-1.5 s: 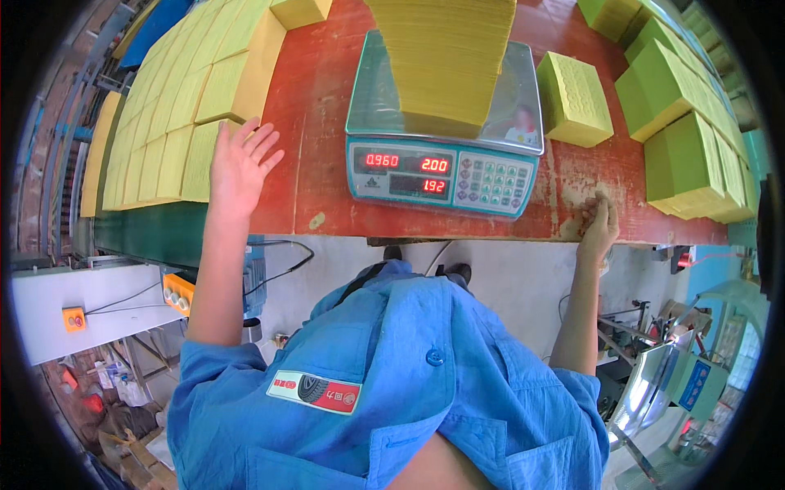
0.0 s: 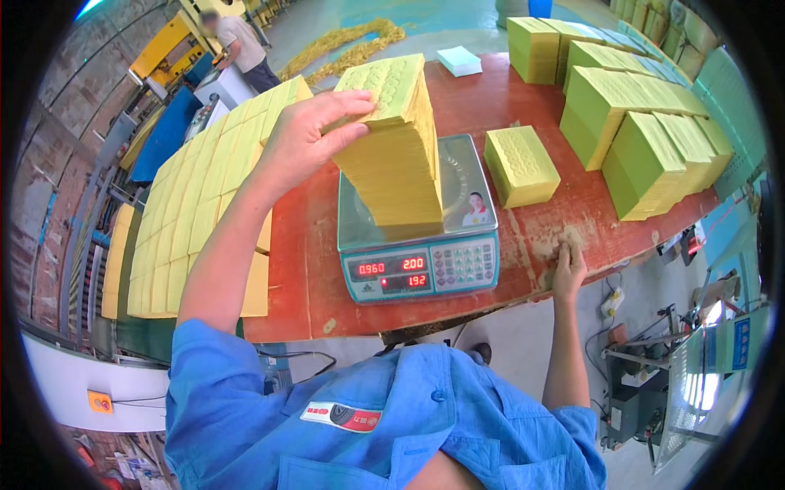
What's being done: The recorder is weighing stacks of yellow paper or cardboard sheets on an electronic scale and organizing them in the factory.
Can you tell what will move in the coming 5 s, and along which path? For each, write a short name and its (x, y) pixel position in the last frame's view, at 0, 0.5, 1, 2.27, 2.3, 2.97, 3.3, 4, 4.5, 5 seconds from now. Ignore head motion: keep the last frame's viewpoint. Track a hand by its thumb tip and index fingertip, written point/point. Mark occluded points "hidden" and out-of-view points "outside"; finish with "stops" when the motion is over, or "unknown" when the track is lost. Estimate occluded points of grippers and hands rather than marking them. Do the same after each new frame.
thin bunch of yellow sheets: hidden (378, 91) (372, 81) (529, 261) stops
left hand: (357, 133)/(368, 109) (381, 135)/(384, 104) (362, 113)/(367, 99) (456, 343)/(453, 331) (450, 343)/(446, 331) (351, 327)/(356, 321) (291, 268)/(304, 265) (340, 98)/(355, 108) (328, 107)/(331, 108) (337, 78)/(315, 79)
right hand: (565, 246)/(560, 241) (563, 248)/(559, 243) (562, 245)/(559, 241) (557, 266)/(551, 239) (557, 265)/(551, 239) (558, 263)/(562, 239) (552, 246)/(550, 227) (443, 149)/(436, 138) (421, 153)/(425, 137) (424, 152)/(427, 136)

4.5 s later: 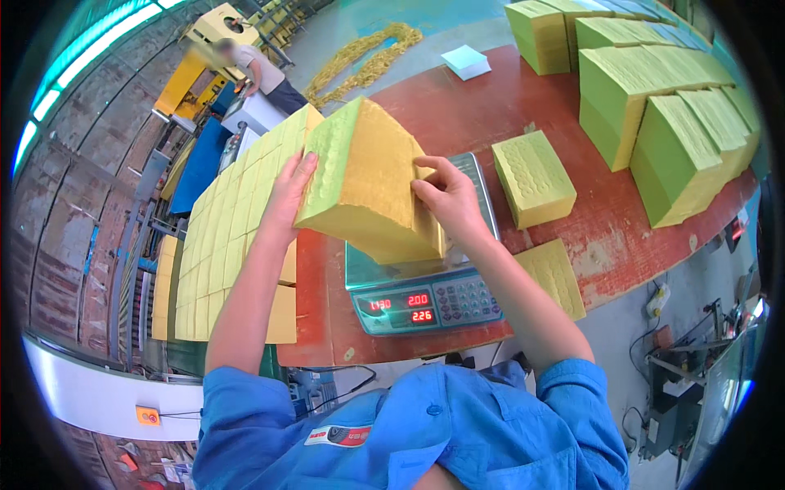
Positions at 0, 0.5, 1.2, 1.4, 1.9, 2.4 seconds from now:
tall stack of yellow paper: (370, 181) (368, 177) (372, 180) (365, 183) (358, 183) (353, 184)
left hand: (312, 154)/(321, 150) (308, 130)/(300, 125) (325, 145)/(319, 143) (309, 155)/(328, 157) (301, 183)/(314, 172) (306, 190)/(313, 173)
right hand: (416, 184)/(420, 166) (418, 183)/(423, 164) (418, 193)/(423, 169) (412, 206)/(418, 179) (406, 224)/(411, 191) (406, 225)/(409, 192)

